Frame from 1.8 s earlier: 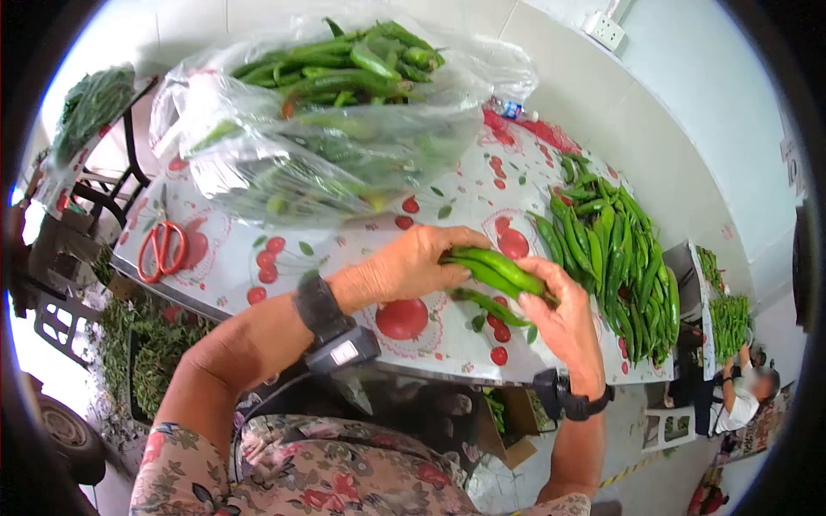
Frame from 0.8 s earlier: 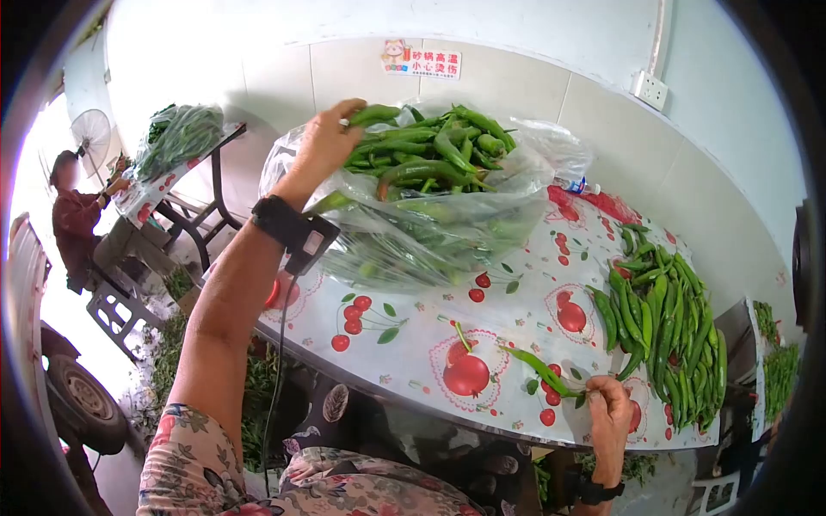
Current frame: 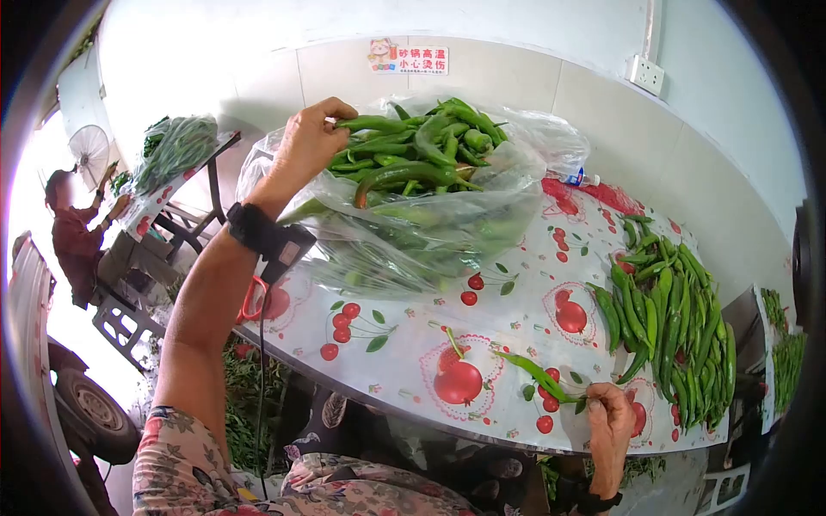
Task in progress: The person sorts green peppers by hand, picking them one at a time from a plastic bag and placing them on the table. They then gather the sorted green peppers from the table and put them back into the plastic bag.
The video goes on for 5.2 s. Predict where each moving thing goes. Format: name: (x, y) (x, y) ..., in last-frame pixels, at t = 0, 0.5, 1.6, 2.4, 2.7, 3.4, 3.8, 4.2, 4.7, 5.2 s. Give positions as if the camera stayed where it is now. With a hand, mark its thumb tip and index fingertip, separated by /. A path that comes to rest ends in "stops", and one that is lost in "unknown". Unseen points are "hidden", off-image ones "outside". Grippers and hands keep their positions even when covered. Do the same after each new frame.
pair of green peppers: (372, 125) (394, 126) hidden hidden hidden hidden hidden hidden hidden hidden
slim light green pepper: (536, 374) (536, 374) (536, 374) (536, 374) (536, 374) (536, 374) (555, 389) (550, 326) (517, 306) (521, 321)
left hand: (341, 133)/(351, 118) (374, 134)/(382, 118) (428, 153)/(417, 140) (444, 136)/(457, 111) (445, 157)/(463, 135) (514, 242)/(535, 226) (528, 387)/(541, 373) (552, 337)/(556, 330) (517, 304)/(528, 305) (519, 327)/(524, 329)
right hand: (594, 404)/(595, 393) (592, 404)/(593, 392) (593, 408)/(595, 396) (602, 403)/(603, 392) (603, 402)/(604, 391) (604, 402)/(602, 393) (602, 400)/(601, 391) (600, 401)/(599, 391) (660, 347)/(666, 328) (637, 342)/(650, 312)

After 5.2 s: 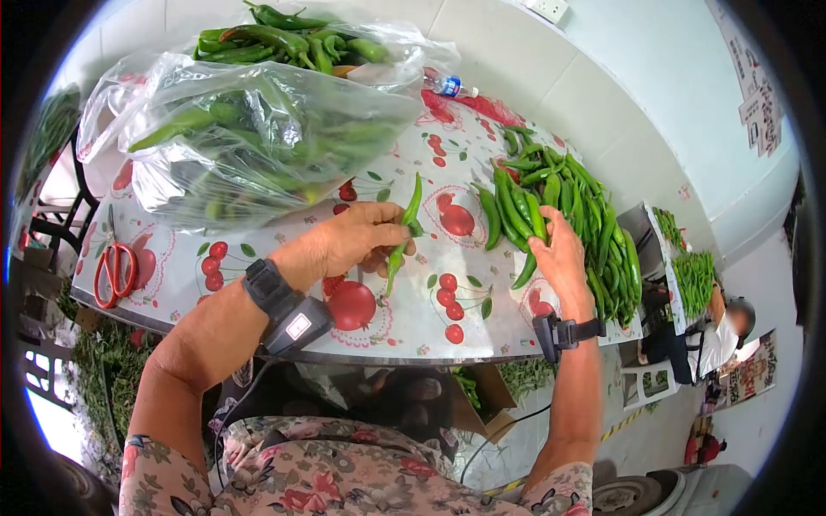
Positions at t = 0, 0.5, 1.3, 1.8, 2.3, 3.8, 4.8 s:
slim light green pepper: (405, 228) (404, 230) (393, 222) (399, 217) (398, 213) hidden hidden
small light green pepper: (536, 219) (492, 235) (412, 228) (427, 222) (426, 213) hidden hidden
long green pepper: hidden hidden (500, 226) (500, 226) (500, 226) (498, 249) (493, 239)
right hand: (535, 242)/(545, 213) (504, 248)/(507, 229) (425, 287)/(430, 237) (435, 268)/(430, 236) (442, 251)/(431, 227) (513, 235)/(522, 224) (511, 279)/(525, 279)

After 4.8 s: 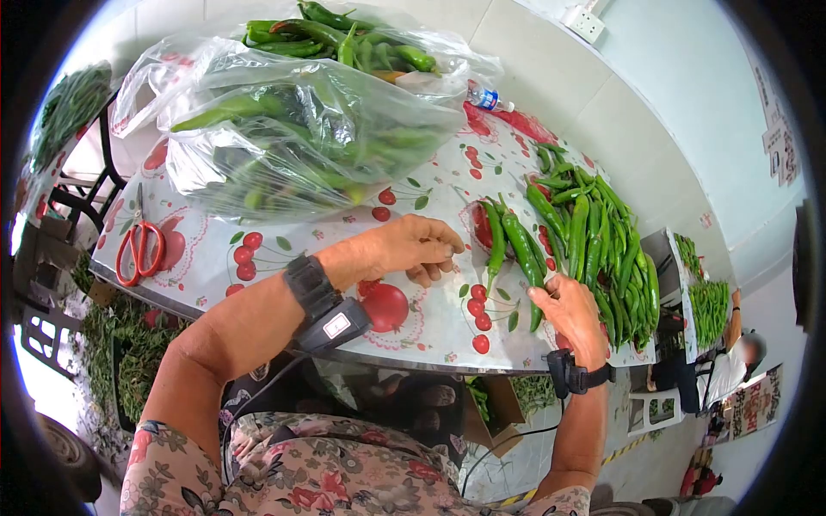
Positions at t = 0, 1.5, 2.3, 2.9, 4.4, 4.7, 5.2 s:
long green pepper: (524, 254) (295, 48) hidden hidden hidden hidden hidden
pair of long green peppers: hidden hidden (514, 236) (530, 216) (447, 236) stops
left hand: (451, 252)/(459, 252) (450, 260)/(456, 260) (449, 255)/(458, 255) (452, 255)/(458, 251) (449, 233)/(448, 238) (449, 231)/(453, 236) (448, 219)/(455, 233)
right hand: (538, 294)/(551, 296) (346, 63)/(342, 43) (535, 244)/(539, 222) (523, 243)/(520, 235) (472, 262)/(471, 233) (468, 273)/(474, 222) (477, 269)/(469, 227)

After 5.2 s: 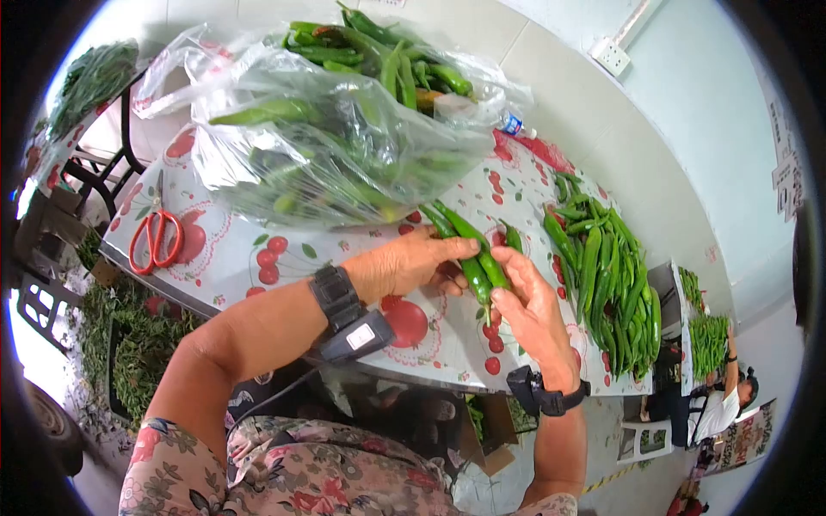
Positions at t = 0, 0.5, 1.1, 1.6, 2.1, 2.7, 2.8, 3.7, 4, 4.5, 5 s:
pair of long green peppers: (472, 254) (479, 254) (522, 228) (395, 40) (356, 49) hidden hidden hidden hidden hidden hidden
large thick green pepper: (559, 237) (559, 237) (559, 237) (559, 237) (559, 237) (559, 237) (559, 237) (549, 238) (553, 228) (574, 202) (471, 236)
left hand: (475, 245)/(479, 257) (473, 240)/(484, 250) (486, 257)/(493, 269) (479, 284)/(482, 288) (478, 277)/(484, 282) (480, 276)/(482, 281) (479, 276)/(481, 281) (479, 280)/(482, 284) (480, 280)/(482, 283) (481, 275)/(483, 272) (479, 251)/(471, 247)
right hand: (499, 294)/(495, 253) (508, 315)/(516, 259) (561, 259)/(557, 241) (460, 54)/(454, 44) (518, 144)/(513, 132) (526, 267)/(530, 274) (552, 249)/(555, 241) (560, 253)/(565, 232) (553, 241)/(563, 220) (579, 198)/(582, 179) (488, 239)/(491, 226)

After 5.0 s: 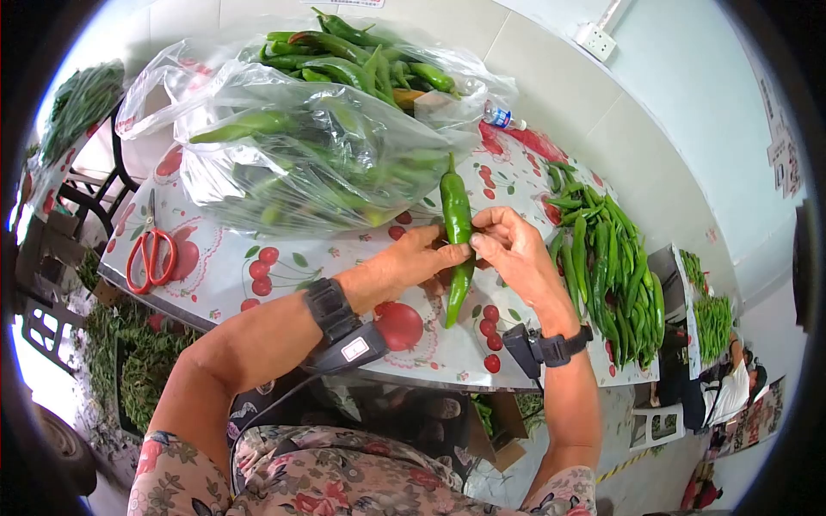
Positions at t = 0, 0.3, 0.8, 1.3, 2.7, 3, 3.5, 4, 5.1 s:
large thick green pepper: (458, 235) (466, 230) (515, 139) (354, 82) (332, 87) stops
left hand: (469, 248)/(463, 245) (468, 245)/(469, 239) (474, 271)/(478, 272) (472, 276)/(478, 277) (462, 291)/(474, 278) (467, 294)/(475, 290) (467, 277)/(473, 278) stops
right hand: (478, 236)/(481, 222) (468, 311)/(477, 315) (531, 237)/(519, 230) (433, 114)/(436, 109) (314, 200)/(300, 177) (340, 295)/(317, 264) (599, 265)/(600, 253) (568, 280)/(580, 268) (574, 303)/(584, 271)

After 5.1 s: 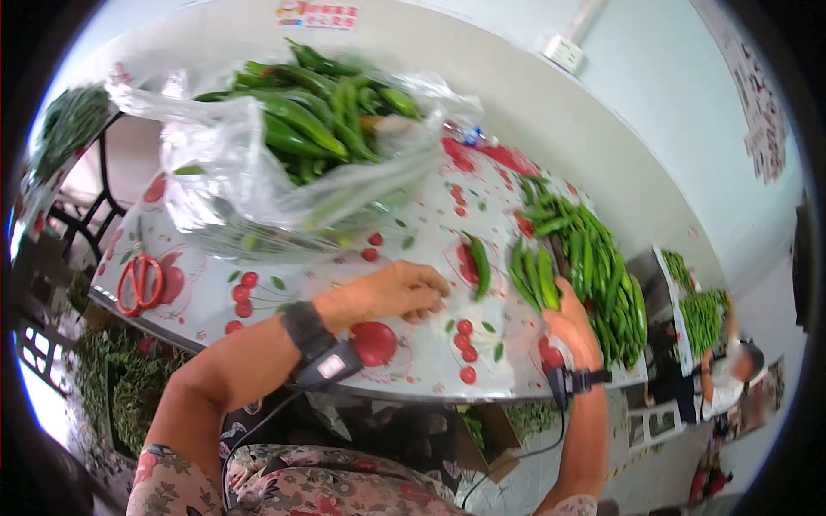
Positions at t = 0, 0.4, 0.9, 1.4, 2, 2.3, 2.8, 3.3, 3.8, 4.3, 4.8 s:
pair of long green peppers: (542, 279) (551, 273) (546, 265) (554, 264) (413, 84) (277, 88) (290, 90) stops
pair of small thin green peppers: hidden hidden hidden (517, 272) (517, 272) (517, 272) (517, 272) (517, 273) (519, 287) (492, 254) (501, 239)
right hand: (549, 312)/(558, 280) (567, 297)/(569, 283) (570, 294)/(572, 278) (578, 296)/(582, 284) (483, 123)/(478, 99) (303, 111)/(302, 93) (512, 181)/(503, 179) (515, 266)/(523, 270) (527, 304)/(535, 299) (485, 266)/(499, 260) (498, 258)/(493, 252)

